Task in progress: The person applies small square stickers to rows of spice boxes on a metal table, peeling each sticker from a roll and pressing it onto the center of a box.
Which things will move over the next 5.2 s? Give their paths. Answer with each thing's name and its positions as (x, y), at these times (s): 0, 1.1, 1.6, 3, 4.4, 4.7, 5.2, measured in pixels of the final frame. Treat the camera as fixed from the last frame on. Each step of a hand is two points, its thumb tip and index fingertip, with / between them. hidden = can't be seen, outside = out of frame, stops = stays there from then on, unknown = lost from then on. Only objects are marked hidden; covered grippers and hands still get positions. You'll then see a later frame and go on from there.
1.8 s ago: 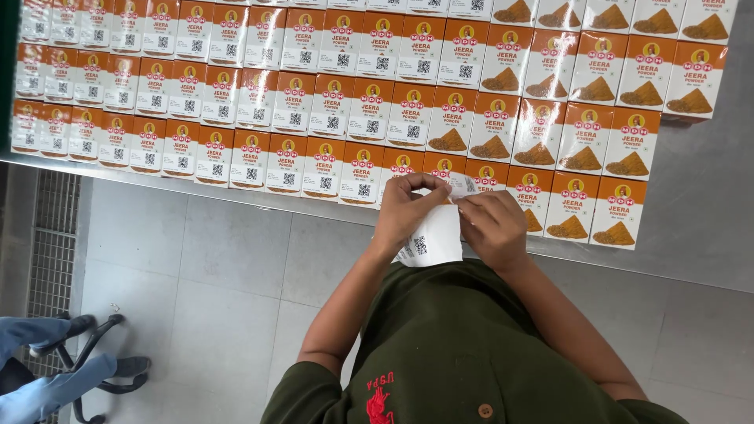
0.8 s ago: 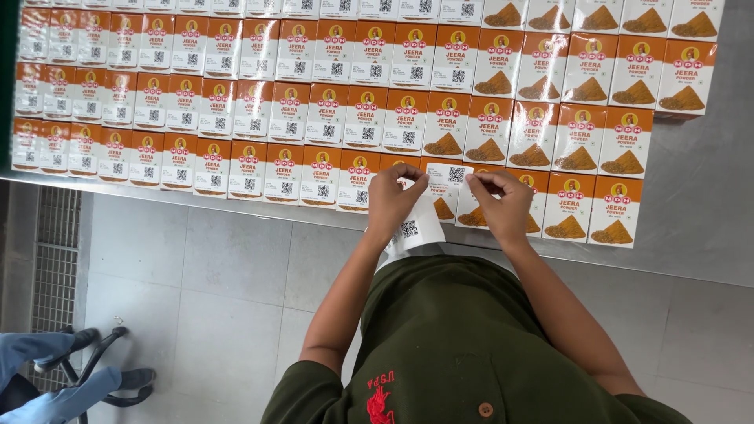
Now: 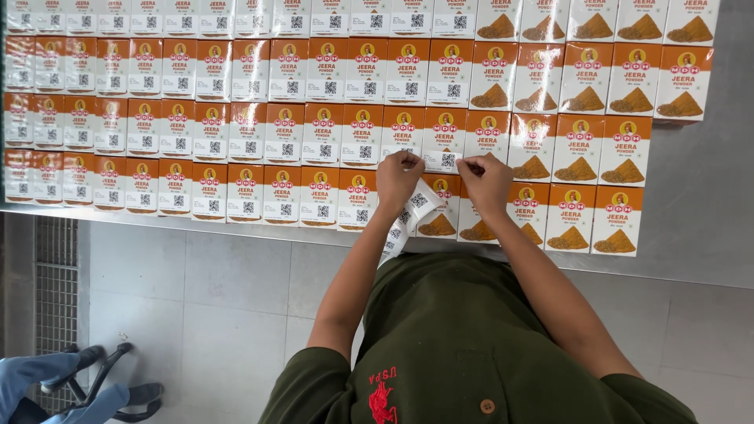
white QR label backing strip: (415, 208) (418, 202) (418, 201) (434, 225) (469, 262) (467, 259) (471, 265)
white QR code sticker: (441, 160) (440, 154) (441, 155) (475, 172) stops
left hand: (422, 162)/(418, 162) (424, 159)/(420, 161) (425, 160)/(416, 163) (440, 163)/(430, 171) (472, 245)/(473, 235) (471, 246)/(473, 240) (473, 249)/(467, 236)
right hand: (458, 161)/(463, 162) (458, 157)/(463, 158) (458, 157)/(465, 161) (464, 218)/(462, 206) (482, 246)/(485, 238) (482, 252)/(484, 241) (493, 234)/(496, 229)

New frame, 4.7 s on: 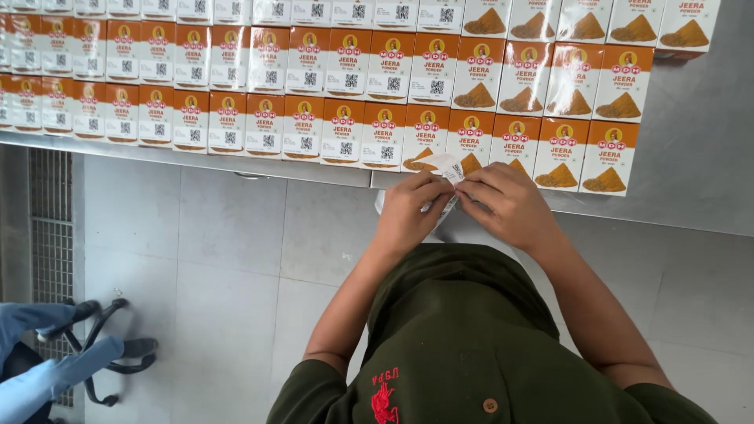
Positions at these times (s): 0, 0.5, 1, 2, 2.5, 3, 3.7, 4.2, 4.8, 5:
white QR label backing strip: (443, 207) (447, 214) (430, 174) (436, 218) (433, 212) (426, 209) (423, 203) (421, 198) stops
white QR code sticker: hidden (461, 181) (489, 147) (472, 167) (476, 163) (465, 160) (457, 159) stops
left hand: (449, 195)/(451, 188) (449, 197)/(445, 184) (409, 175)/(407, 163) (462, 167)/(469, 168) (452, 166)/(452, 166) (443, 162)/(437, 163) (436, 160)/(431, 163) stops
right hand: (458, 199)/(461, 187) (471, 181)/(473, 175) (520, 145)/(522, 140) (484, 173)/(488, 170) (501, 166)/(504, 159) (491, 169)/(493, 168) (473, 167)/(477, 169) (474, 161)/(479, 163) stops

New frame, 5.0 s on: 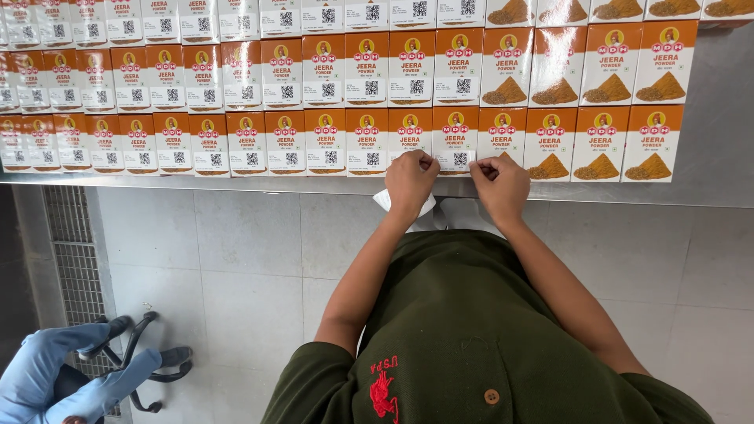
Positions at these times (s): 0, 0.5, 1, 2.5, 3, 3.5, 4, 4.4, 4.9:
white QR label backing strip: (423, 205) (424, 204) (425, 200) (450, 204) (459, 202) (458, 235) stops
white QR code sticker: (455, 159) (455, 159) (456, 160) (453, 183) stops
left hand: (435, 162)/(430, 166) (437, 162)/(430, 167) (440, 160)/(421, 153) (454, 154)/(444, 151) (452, 196)/(449, 185) (463, 206)/(464, 192) (461, 210)/(464, 201) stops
right hand: (471, 164)/(477, 167) (471, 164)/(478, 168) (447, 175)/(459, 159) (473, 203)/(480, 195) (497, 203)/(494, 176) (470, 206)/(473, 192) (473, 211)/(473, 200) (476, 208)/(476, 201) (473, 213)/(475, 201)

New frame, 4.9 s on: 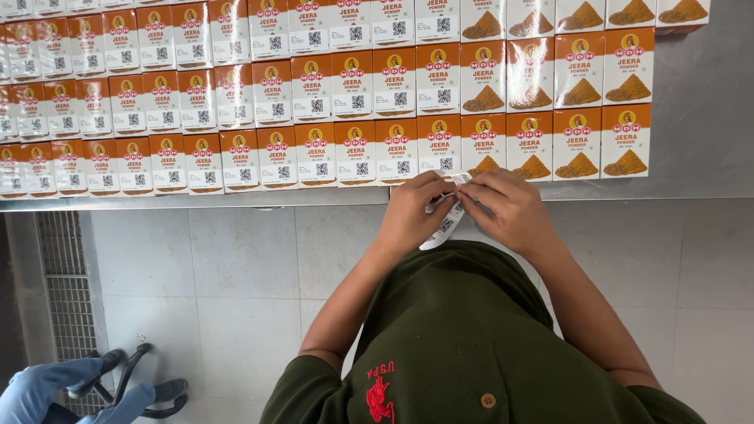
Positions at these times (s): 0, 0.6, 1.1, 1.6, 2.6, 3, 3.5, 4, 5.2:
white QR label backing strip: (445, 224) (444, 224) (451, 214) (454, 200) (389, 230) (464, 221) (447, 193) (413, 169) (372, 108)
white QR code sticker: hidden hidden (471, 180) (504, 166) (540, 161) (507, 172) (508, 147) (486, 99) outside
left hand: (453, 198)/(454, 189) (455, 198)/(456, 189) (455, 197)/(451, 186) (449, 194)/(445, 182) (415, 192)/(420, 182) (484, 162)/(487, 170) (474, 141)/(477, 141) (456, 100)/(453, 102) outside
right hand: (462, 199)/(464, 187) (462, 195)/(463, 188) (484, 172)/(486, 168) (522, 152)/(524, 146) (551, 143)/(556, 136) (509, 163)/(517, 158) (495, 161)/(509, 152) (519, 92)/(512, 84) outside

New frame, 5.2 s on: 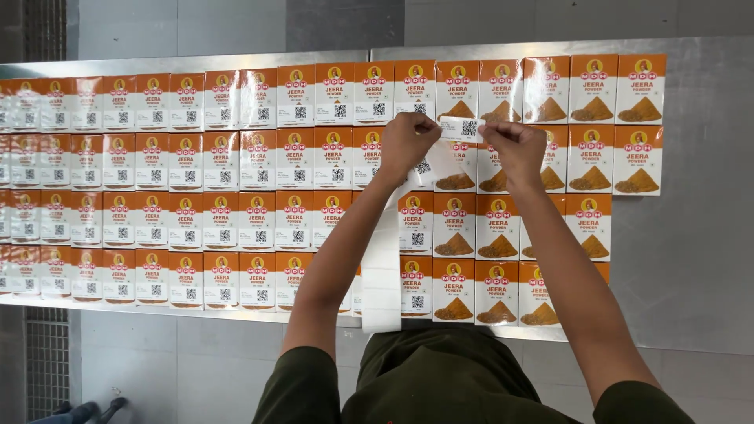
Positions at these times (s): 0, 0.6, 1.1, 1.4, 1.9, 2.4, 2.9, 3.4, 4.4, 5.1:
white QR label backing strip: (384, 236) (388, 230) (388, 230) (388, 230) (389, 234) (389, 236) (402, 214) (407, 285) (419, 336) (421, 341)
white QR code sticker: (461, 128) (450, 111) (449, 107) (448, 107) (452, 110) stops
left hand: (439, 129)/(435, 128) (431, 117)/(427, 121) (433, 116)/(428, 119) (435, 115)/(427, 118) (437, 118)/(420, 123) (433, 116)/(417, 120) (449, 130)/(429, 142) (424, 269)/(427, 248) (431, 327)/(438, 310) (431, 333)/(440, 317)
right hand: (482, 130)/(484, 125) (466, 108)/(469, 108) (466, 106)/(468, 106) (464, 105)/(467, 105) (443, 122)/(447, 104) (457, 122)/(465, 101) (454, 190)/(454, 176) (488, 268)/(483, 245) (444, 318)/(448, 312) (451, 320)/(451, 312)

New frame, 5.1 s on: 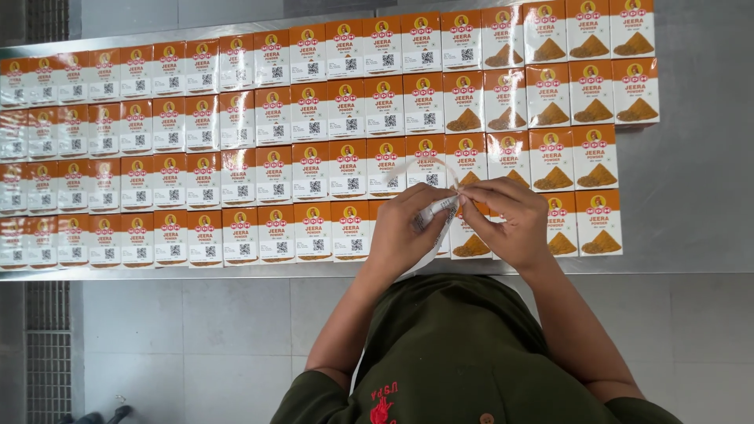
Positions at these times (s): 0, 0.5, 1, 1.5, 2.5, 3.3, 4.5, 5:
white QR label backing strip: (435, 221) (449, 225) (447, 229) (439, 228) (383, 259) (439, 235) (418, 232) (415, 204)
white QR code sticker: hidden hidden (473, 194) (491, 185) (515, 164) (481, 179) (461, 176) (448, 148)
left hand: (444, 213)/(452, 193) (455, 220)/(464, 192) (455, 222)/(460, 194) (444, 220)/(442, 192) (375, 212)/(385, 206) (460, 190)/(462, 189) (441, 180)/(437, 181) (429, 151)/(424, 152)
right hand: (463, 200)/(463, 188) (474, 206)/(474, 192) (483, 194)/(484, 186) (513, 176)/(516, 168) (532, 163)/(537, 157) (473, 202)/(480, 198) (489, 182)/(488, 181) (469, 149)/(471, 150)

